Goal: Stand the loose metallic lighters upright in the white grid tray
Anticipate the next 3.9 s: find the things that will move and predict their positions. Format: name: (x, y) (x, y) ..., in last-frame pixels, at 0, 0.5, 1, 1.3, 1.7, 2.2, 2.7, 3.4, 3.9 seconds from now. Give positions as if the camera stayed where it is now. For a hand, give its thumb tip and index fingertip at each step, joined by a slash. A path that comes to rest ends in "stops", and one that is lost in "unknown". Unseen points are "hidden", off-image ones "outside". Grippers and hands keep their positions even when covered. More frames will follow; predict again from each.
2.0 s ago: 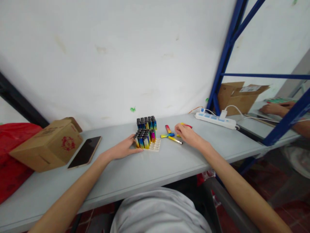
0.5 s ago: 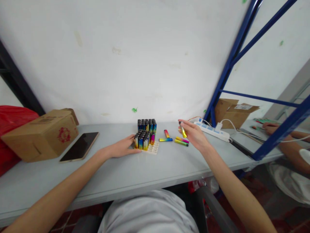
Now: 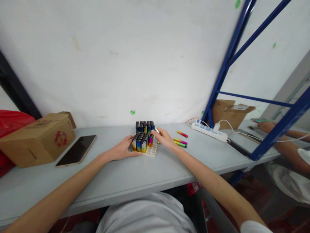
silver and gold lighter: (170, 133) (160, 132) (159, 133) (154, 146) (151, 144) stops
blue and gold lighter: (164, 142) (164, 142) hidden hidden hidden hidden (165, 141) (164, 132) hidden
left hand: (141, 154)/(141, 142) (142, 155)/(141, 144) (142, 155)/(142, 146) (142, 155)/(142, 146) (142, 155)/(142, 146) (142, 155)/(142, 147) (142, 155)/(143, 146) (142, 155)/(142, 145) (143, 155)/(141, 150)

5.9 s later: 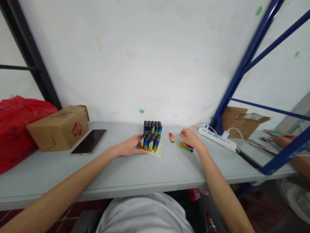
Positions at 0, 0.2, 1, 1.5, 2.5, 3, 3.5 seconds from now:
red and gold lighter: (171, 137) (171, 138) (171, 133) (170, 134) (156, 145) stops
red and gold lighter: (189, 138) (189, 138) (189, 138) (189, 138) (189, 138) (190, 137) (179, 138)
right hand: (180, 134)/(180, 135) (170, 134)/(173, 135) (164, 131)/(171, 138) (164, 131)/(169, 138) (154, 149)/(160, 152) (186, 140)/(184, 138) (177, 145)/(174, 142)

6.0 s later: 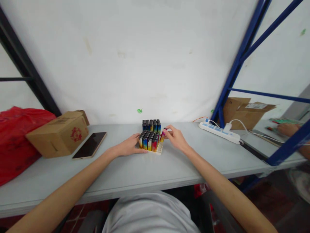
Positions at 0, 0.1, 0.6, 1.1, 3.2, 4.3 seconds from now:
green and gold lighter: (181, 144) (181, 144) (181, 144) (176, 140) (160, 141) (160, 140)
red and gold lighter: hidden (180, 136) (180, 136) (180, 136) hidden (172, 133)
right hand: (162, 131)/(164, 132) (159, 134)/(162, 134) (175, 139)/(176, 139) (183, 137)/(184, 136) (160, 138)/(165, 139) (170, 135)/(169, 133)

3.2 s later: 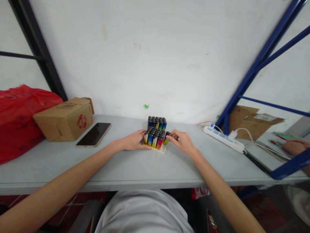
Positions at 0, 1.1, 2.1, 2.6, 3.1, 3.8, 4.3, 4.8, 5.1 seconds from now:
white grid tray: (156, 147) (156, 147) (156, 147) (156, 147) (156, 147) (156, 140) stops
red and gold lighter: (159, 144) (159, 144) (159, 144) (159, 144) (159, 144) (159, 144) (159, 144) (159, 144) (164, 137)
red and gold lighter: hidden (176, 134) (183, 132) (180, 130) (166, 140) (165, 134) stops
left hand: (152, 149)/(153, 139) (151, 150)/(152, 140) (151, 149)/(153, 140) (152, 150)/(153, 142) (152, 149)/(153, 140) (154, 144)/(149, 137) (154, 141)/(149, 138) (146, 119)/(149, 122) (152, 115)/(157, 120)
right hand: (166, 136)/(170, 139) (174, 135)/(174, 132) (176, 128)/(183, 138) (175, 129)/(175, 134) (165, 138)/(170, 143) (161, 147)/(165, 139) (159, 142)/(160, 134) (172, 119)/(165, 122) (167, 113)/(160, 120)

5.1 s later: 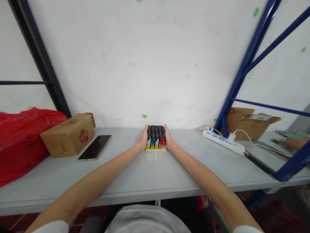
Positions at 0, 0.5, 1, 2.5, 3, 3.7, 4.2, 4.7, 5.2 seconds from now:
white grid tray: (156, 148) (156, 149) (156, 148) (156, 148) (155, 149) (137, 142) stops
white grid tray: (156, 136) (156, 137) (156, 137) (164, 139) (181, 145) (177, 140) (176, 138) (168, 142) (167, 142)
red and gold lighter: (160, 144) (161, 146) (161, 145) (161, 145) (160, 146) (139, 140) stops
red and gold lighter: (164, 141) (165, 143) (165, 142) (165, 142) (165, 142) (145, 138) stops
magenta and gold lighter: hidden hidden hidden hidden hidden hidden hidden (179, 154) (170, 164)
green and gold lighter: hidden hidden hidden hidden hidden hidden hidden (180, 150) (183, 157)
left hand: (150, 123)/(156, 128) (152, 126)/(156, 129) (146, 128)/(147, 130) (143, 136)/(142, 138) (155, 147)/(156, 134) (149, 131)/(150, 121) (179, 148)/(169, 129) unknown
right hand: (165, 121)/(159, 128) (166, 122)/(159, 129) (166, 130)/(163, 132) (155, 127)/(157, 129) (172, 127)/(172, 129) (170, 128)/(173, 129) (172, 125)/(178, 131) (167, 128)/(169, 127) (166, 130)/(167, 134)

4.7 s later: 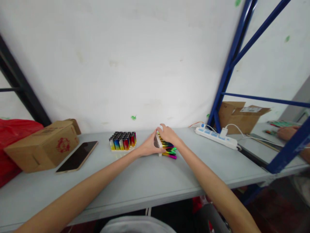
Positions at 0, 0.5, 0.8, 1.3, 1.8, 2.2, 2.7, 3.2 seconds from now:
white grid tray: (159, 143) (159, 143) (158, 142) (158, 143) (158, 142) (156, 142) (152, 137) hidden
magenta and gold lighter: (170, 156) (160, 169) stops
green and gold lighter: (170, 152) (172, 160) stops
right hand: (158, 129)/(160, 127) (157, 131)/(159, 135) (167, 130)/(168, 136) (167, 134)/(169, 139) (160, 135)/(158, 136) (162, 136)/(161, 138) stops

